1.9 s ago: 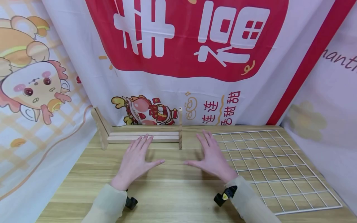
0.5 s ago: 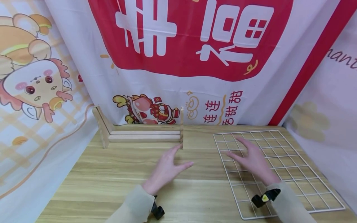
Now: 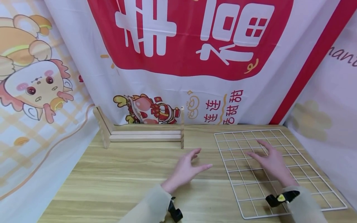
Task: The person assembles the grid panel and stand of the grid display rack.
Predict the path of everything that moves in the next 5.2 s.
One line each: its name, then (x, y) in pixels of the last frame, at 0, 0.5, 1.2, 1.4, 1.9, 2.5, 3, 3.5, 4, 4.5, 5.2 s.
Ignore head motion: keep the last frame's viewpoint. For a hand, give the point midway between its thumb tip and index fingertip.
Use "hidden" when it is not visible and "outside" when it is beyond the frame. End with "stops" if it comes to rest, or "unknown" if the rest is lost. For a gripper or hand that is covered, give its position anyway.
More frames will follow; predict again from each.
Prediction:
white wire grid panel: (266, 162) (266, 162) (266, 162) (266, 162) (264, 162) (257, 162) (253, 163) (252, 163) (254, 160) (254, 158) (256, 149)
left hand: (203, 155) (217, 163) (227, 173) (227, 173) (226, 172) (216, 166) (215, 173) (211, 167) (210, 163) (208, 159) (209, 151)
right hand: (250, 145) (275, 145) (293, 150) (293, 151) (290, 151) (284, 153) (282, 153) (282, 153) (290, 153) (292, 152) (294, 146)

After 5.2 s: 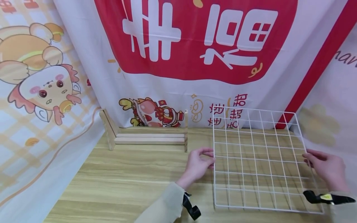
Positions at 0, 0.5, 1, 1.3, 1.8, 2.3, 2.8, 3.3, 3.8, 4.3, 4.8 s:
white wire grid panel: (261, 154) (260, 150) (260, 146) (261, 144) (263, 141) (264, 142) (263, 144) (262, 145) (257, 143) (258, 143) (260, 145)
left hand: (212, 155) (211, 151) (210, 147) (210, 145) (208, 143) (207, 145) (206, 147) stops
right hand: (300, 152) (300, 148) (304, 144) (307, 142) (309, 138) (315, 137) (314, 139) (314, 140) (327, 131) (304, 127) (290, 125)

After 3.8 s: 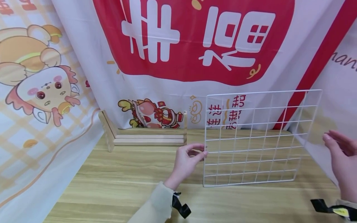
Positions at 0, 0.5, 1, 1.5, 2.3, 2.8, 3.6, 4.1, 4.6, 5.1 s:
white wire grid panel: (256, 144) (257, 144) (259, 145) (259, 145) (261, 148) (262, 150) (264, 152) (267, 156) stops
left hand: (204, 149) (204, 149) (204, 150) (204, 150) (205, 152) (198, 152) (163, 146) (132, 135) (116, 129) (106, 126)
right hand: (324, 132) (302, 128) (288, 126) (286, 125) (285, 129) (287, 132) (289, 134) (294, 138) stops

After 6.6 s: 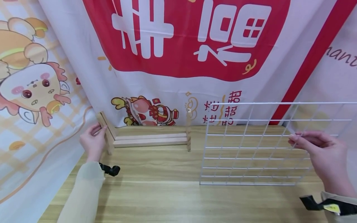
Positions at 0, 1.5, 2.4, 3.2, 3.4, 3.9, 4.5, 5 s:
wooden rack stand: (150, 140) (168, 154) (171, 154) (179, 154) (183, 154) (194, 156) (203, 155) (204, 155)
left hand: (102, 124) (117, 139) (119, 132) (128, 130) (133, 131) (145, 131) (155, 131) (157, 131)

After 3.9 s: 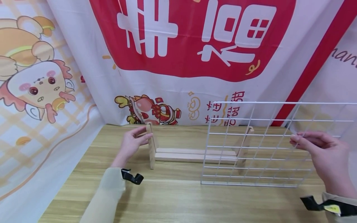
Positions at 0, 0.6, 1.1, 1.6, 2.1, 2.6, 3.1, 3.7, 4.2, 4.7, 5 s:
white wire grid panel: (265, 153) (265, 153) (264, 152) (264, 151) (264, 149) (256, 138) (248, 123) (244, 115) (239, 106) (236, 96) (233, 93)
wooden rack stand: (196, 155) (204, 155) stops
left hand: (148, 130) (157, 129) (159, 130) (160, 130) (159, 127) stops
right hand: (293, 135) (292, 134) (291, 134) (290, 132) (288, 129) (283, 116) (277, 101) (273, 92) (268, 80) (265, 67) (264, 61)

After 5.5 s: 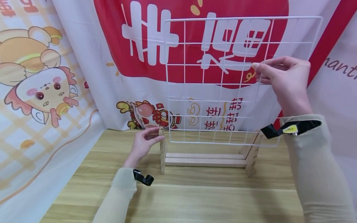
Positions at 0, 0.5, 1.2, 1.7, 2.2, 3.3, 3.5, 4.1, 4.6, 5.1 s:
white wire grid panel: (231, 91) (226, 86) (220, 82) (220, 82) (219, 82) (215, 85) (215, 86) (217, 89) (219, 93) (220, 96)
right hand: (258, 61) (252, 55) (246, 51) (246, 52) (244, 53) (239, 55) (240, 55) (243, 62) (245, 68) (246, 70)

